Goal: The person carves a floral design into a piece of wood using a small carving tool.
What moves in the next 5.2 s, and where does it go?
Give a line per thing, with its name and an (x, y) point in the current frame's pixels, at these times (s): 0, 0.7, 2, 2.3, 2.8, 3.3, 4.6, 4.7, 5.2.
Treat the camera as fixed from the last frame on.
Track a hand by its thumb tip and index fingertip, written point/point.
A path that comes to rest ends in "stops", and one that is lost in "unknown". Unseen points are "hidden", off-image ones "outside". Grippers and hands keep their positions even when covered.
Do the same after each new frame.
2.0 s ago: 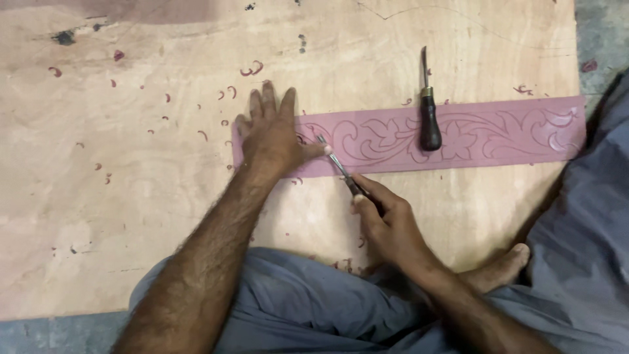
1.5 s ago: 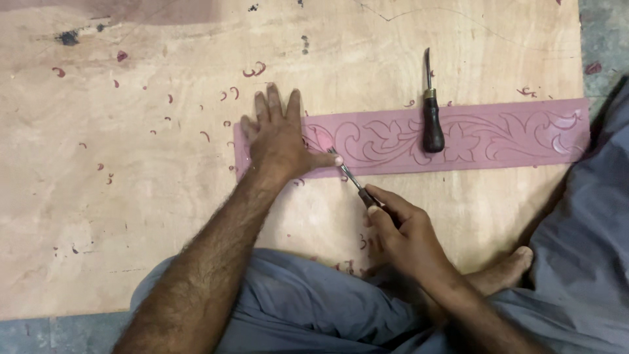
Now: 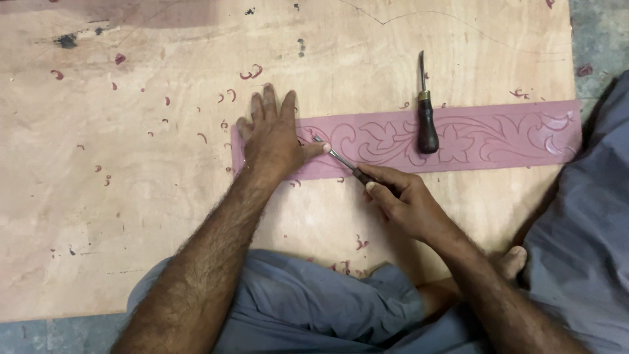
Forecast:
carving gouge with dark wooden handle: (357, 172) (358, 160) (268, 74) (268, 73) (274, 81) (272, 71) (279, 85) (278, 85) (306, 75)
left hand: (327, 152)/(287, 92) (330, 158)/(288, 92) (293, 100)/(285, 76) (294, 101)/(285, 73) (295, 107)/(291, 87) (294, 100)/(290, 78) (296, 113)/(294, 94) (297, 113)/(293, 98) (295, 123)/(303, 107)
right hand: (370, 188)/(359, 167) (371, 180)/(364, 156) (275, 72)/(264, 66) (273, 76)/(261, 65) (272, 79)/(263, 77) (275, 70)/(265, 64) (280, 77)/(273, 77) (281, 82)/(274, 80) (316, 73)/(307, 75)

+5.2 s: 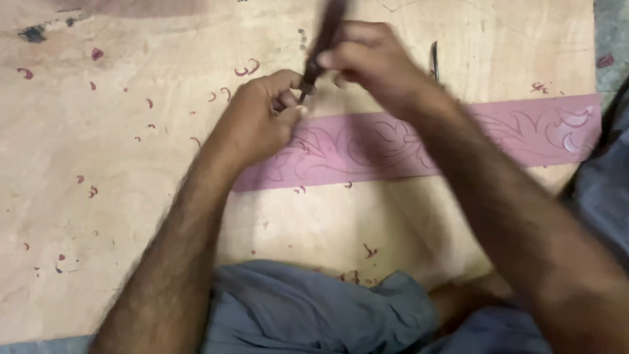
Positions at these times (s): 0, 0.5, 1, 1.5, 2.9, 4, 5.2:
carving gouge with dark wooden handle: (314, 67) (434, 171) (413, 198) (396, 186) (364, 200) (361, 195) (404, 171)
left hand: (301, 121)/(311, 104) (271, 118)/(264, 94) (335, 227)/(328, 153) (335, 211)/(326, 148) (355, 183)/(356, 201) (352, 178)/(352, 199) (348, 215)/(333, 208)
right hand: (326, 64)/(316, 67) (448, 198)/(440, 181) (431, 223)/(419, 211) (410, 208)/(400, 197) (377, 222)/(371, 200) (377, 214)/(368, 194) (420, 194)/(410, 168)

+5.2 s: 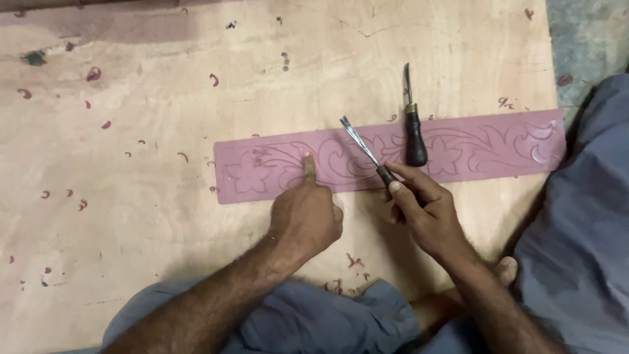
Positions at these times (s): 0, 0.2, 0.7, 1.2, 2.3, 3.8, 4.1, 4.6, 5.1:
carving gouge with dark wooden handle: (380, 168) (380, 175) (377, 186) (371, 188) (351, 189) (345, 171) (353, 186) (346, 174) (365, 152)
left hand: (332, 209)/(318, 204) (326, 195)/(317, 188) (303, 155)/(298, 132) (311, 153)/(302, 124) (341, 176)/(343, 187) (332, 163)/(336, 181) (341, 173)/(340, 188) (334, 163)/(339, 180) (326, 173)/(318, 176)
right hand: (395, 188)/(386, 166) (394, 194)/(385, 173) (389, 208)/(382, 184) (384, 207)/(376, 188) (362, 205)/(356, 188) (359, 189)/(351, 168) (363, 202)/(355, 183) (362, 188)/(353, 170) (370, 179)/(371, 154)

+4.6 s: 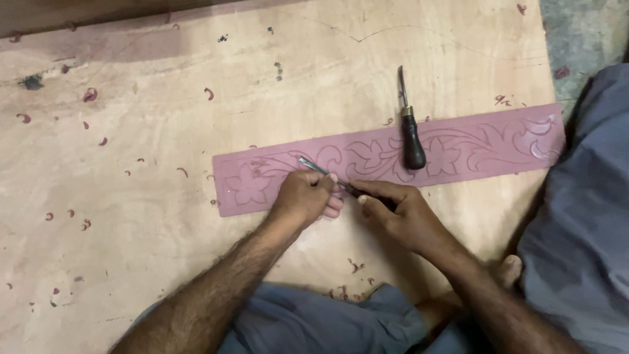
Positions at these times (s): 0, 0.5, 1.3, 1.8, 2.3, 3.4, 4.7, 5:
carving gouge with dark wooden handle: (347, 187) (365, 166) (386, 183) (396, 185) (399, 184) (398, 187) (415, 177) (423, 174)
left hand: (334, 176)/(340, 192) (327, 189)/(318, 192) (347, 181)/(299, 149) (296, 146)/(293, 129) (288, 145)/(267, 116) (296, 164)/(272, 123) (355, 199)/(358, 182) (281, 202)/(267, 199)
right hand: (364, 202)/(354, 182) (372, 193)/(371, 167) (393, 209)/(392, 181) (405, 206)/(403, 181) (410, 206)/(409, 182) (411, 209)/(407, 186) (428, 200)/(423, 177) (435, 197)/(430, 172)

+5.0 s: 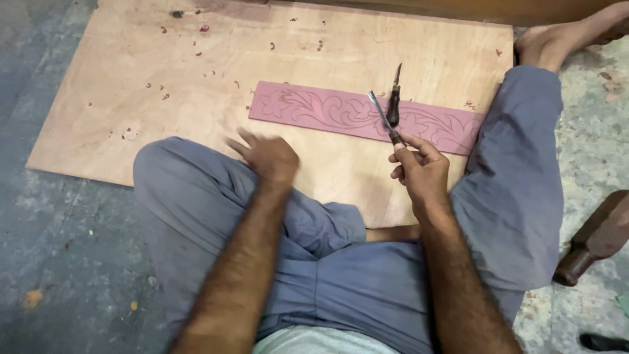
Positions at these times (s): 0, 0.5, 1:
carving gouge with dark wooden handle: (392, 133) (358, 135) (342, 147)
left hand: (290, 154)/(281, 153) (339, 151)/(338, 161) (343, 144)/(341, 156)
right hand: (398, 149)/(398, 136) (363, 150)/(365, 137) (346, 163)/(345, 154)

